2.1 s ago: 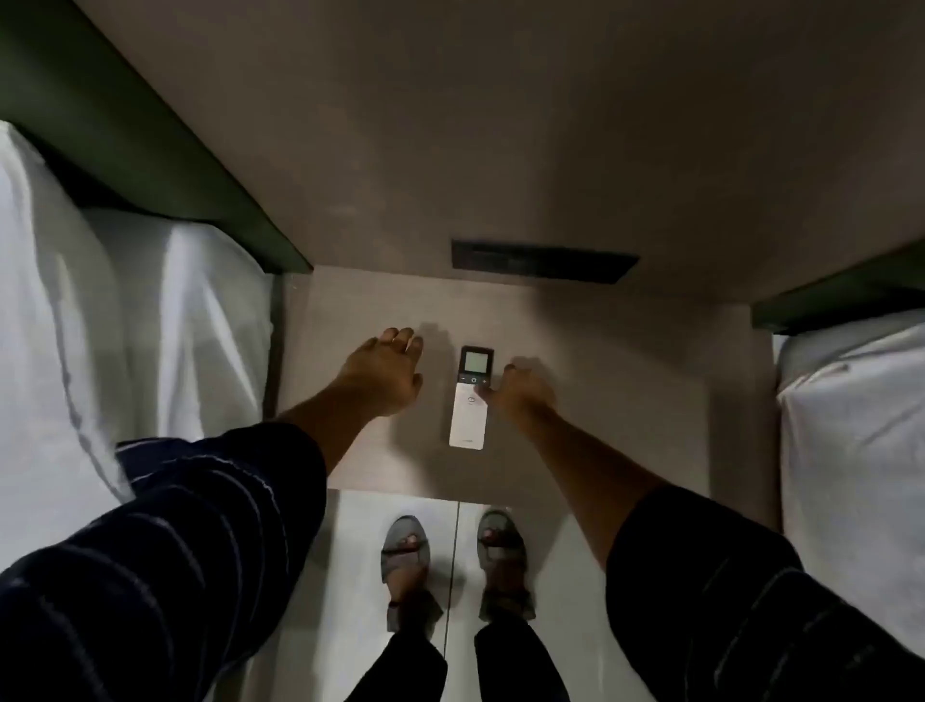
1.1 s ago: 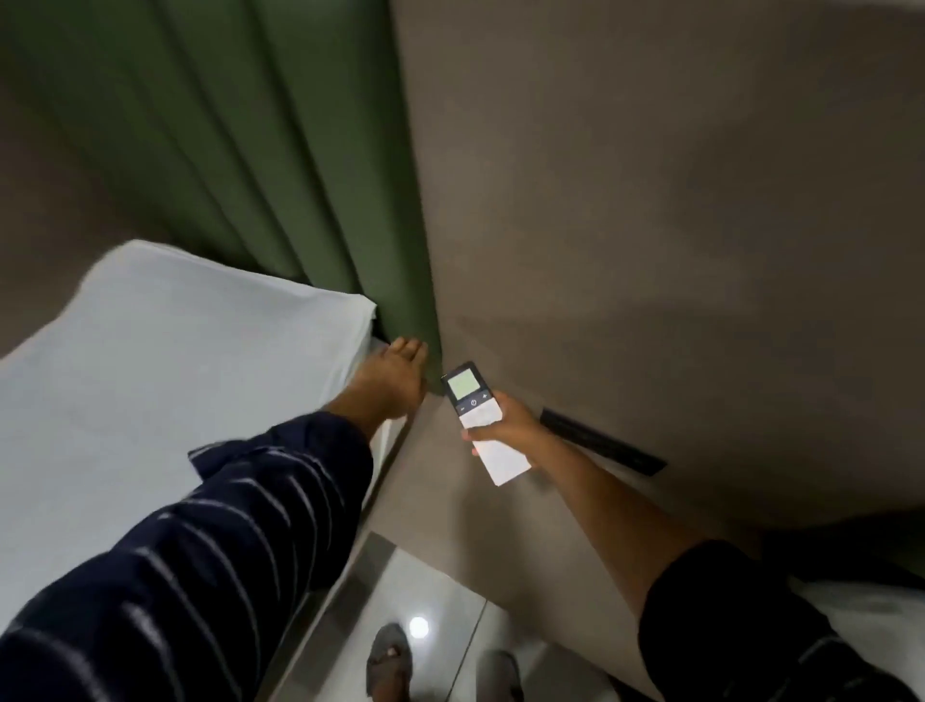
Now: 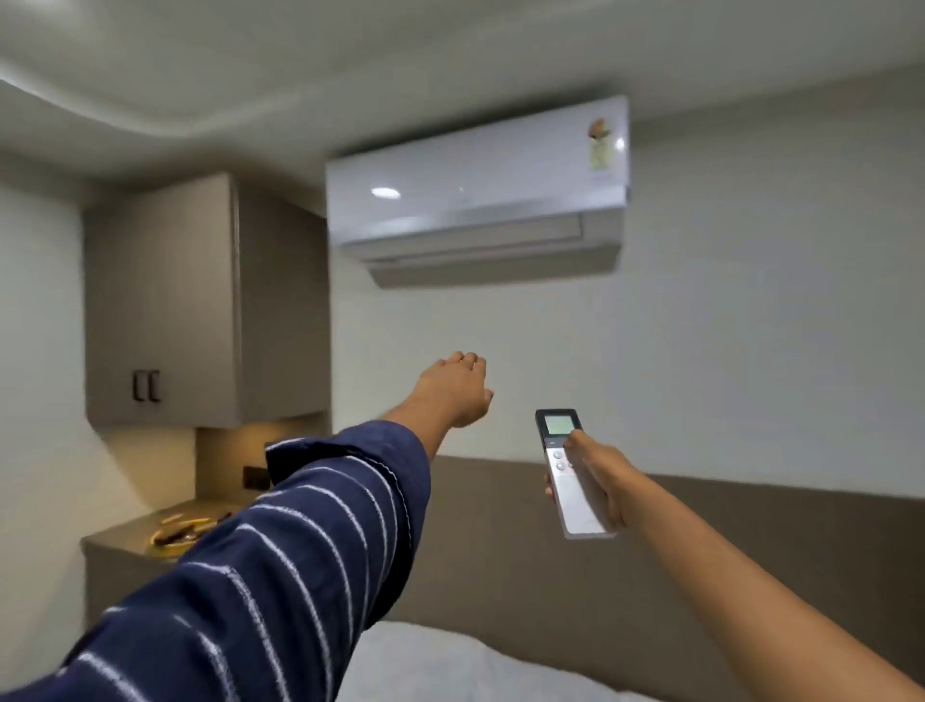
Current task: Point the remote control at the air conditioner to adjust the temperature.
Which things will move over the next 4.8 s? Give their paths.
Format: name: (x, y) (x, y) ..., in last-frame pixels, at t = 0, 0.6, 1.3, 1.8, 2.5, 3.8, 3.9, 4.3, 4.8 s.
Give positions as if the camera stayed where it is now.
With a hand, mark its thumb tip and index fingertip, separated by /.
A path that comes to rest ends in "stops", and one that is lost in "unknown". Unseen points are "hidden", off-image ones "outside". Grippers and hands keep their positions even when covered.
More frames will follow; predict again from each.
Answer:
white air conditioner remote control: (574, 472) (548, 387) (535, 377) (518, 372) (510, 367) (503, 332) (504, 330) (500, 332) (496, 340)
left hand: (485, 382)/(476, 349) (457, 325)/(446, 290) (444, 320)/(433, 282) (427, 319)/(414, 281) (431, 312)/(416, 271) stops
right hand: (565, 448)/(552, 464) (540, 366)/(528, 379) (537, 371)/(522, 372) (517, 367)/(498, 368) (506, 361)/(488, 363) (498, 328)/(482, 330) (499, 326)/(482, 328) (498, 329)/(482, 324) (495, 336)/(482, 332)

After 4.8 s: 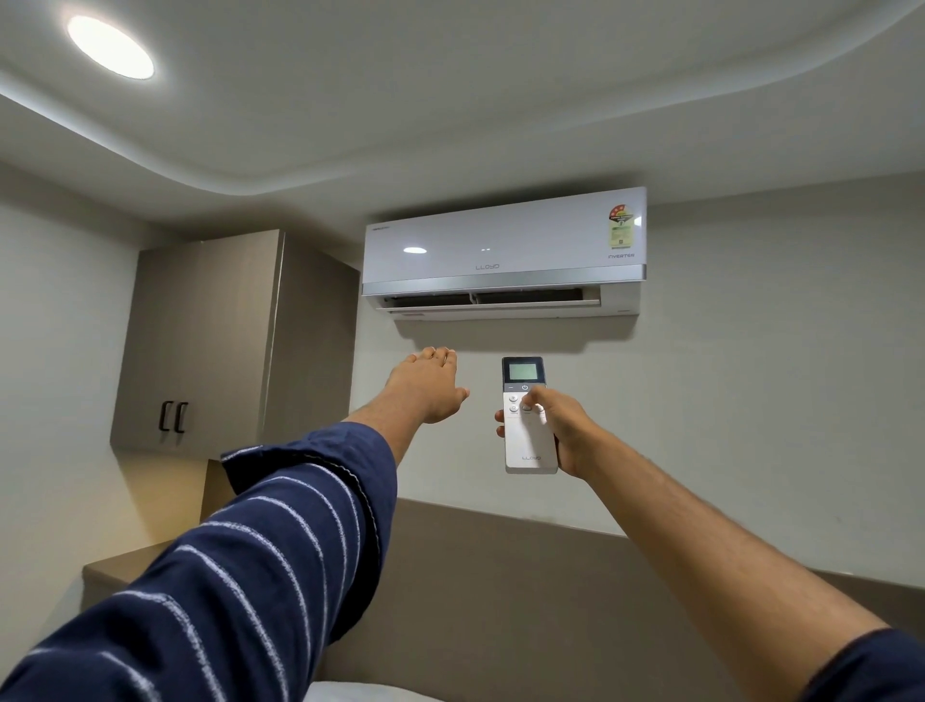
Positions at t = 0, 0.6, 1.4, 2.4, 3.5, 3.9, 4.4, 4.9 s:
white air conditioner remote control: (528, 412) (527, 412) (532, 411) (538, 404) (534, 411) (534, 411) (536, 412) (604, 486)
left hand: (463, 386)/(450, 344) (458, 389)/(445, 350) (467, 377)/(456, 334) (478, 365)/(468, 321) (477, 369)/(466, 325) (476, 371)/(465, 326) (478, 371)/(468, 327) (550, 431)/(537, 386)
right hand: (526, 409)/(514, 404) (525, 412)/(512, 406) (529, 405)/(512, 404) (535, 398)/(520, 399) (530, 406)/(515, 408) (531, 408)/(516, 408) (535, 410)/(518, 409) (603, 481)/(585, 477)

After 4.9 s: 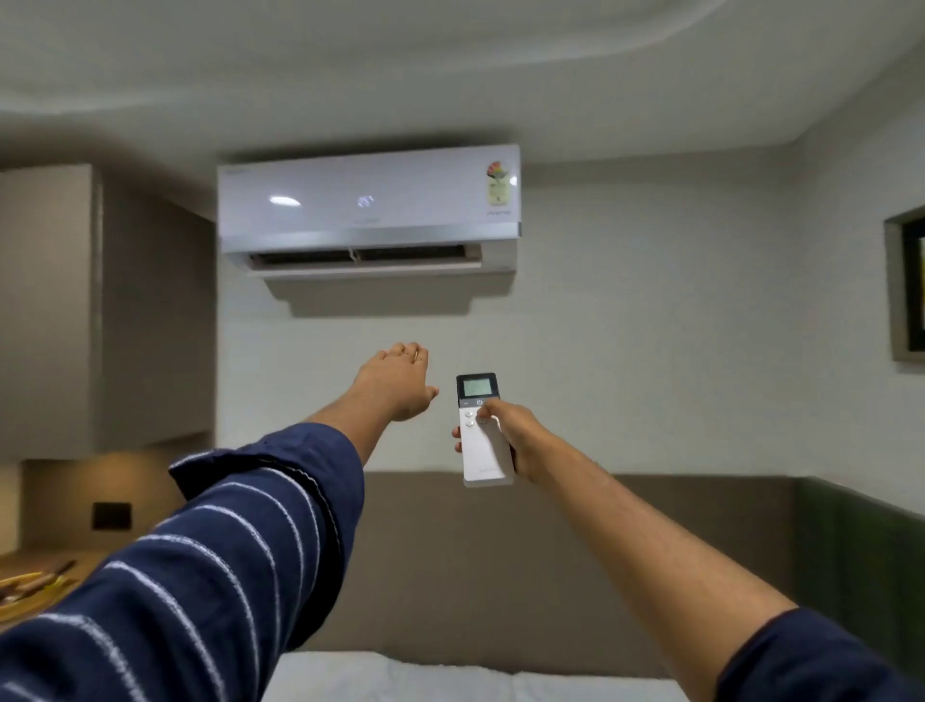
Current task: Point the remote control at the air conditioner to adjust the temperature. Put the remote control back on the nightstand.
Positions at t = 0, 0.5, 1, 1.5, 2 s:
white air conditioner remote control: (484, 428) (769, 631) outside hidden hidden
left hand: (434, 383)/(420, 340) (690, 563)/(668, 509) outside outside unknown
right hand: (483, 424)/(467, 423) (776, 632)/(751, 612) outside unknown

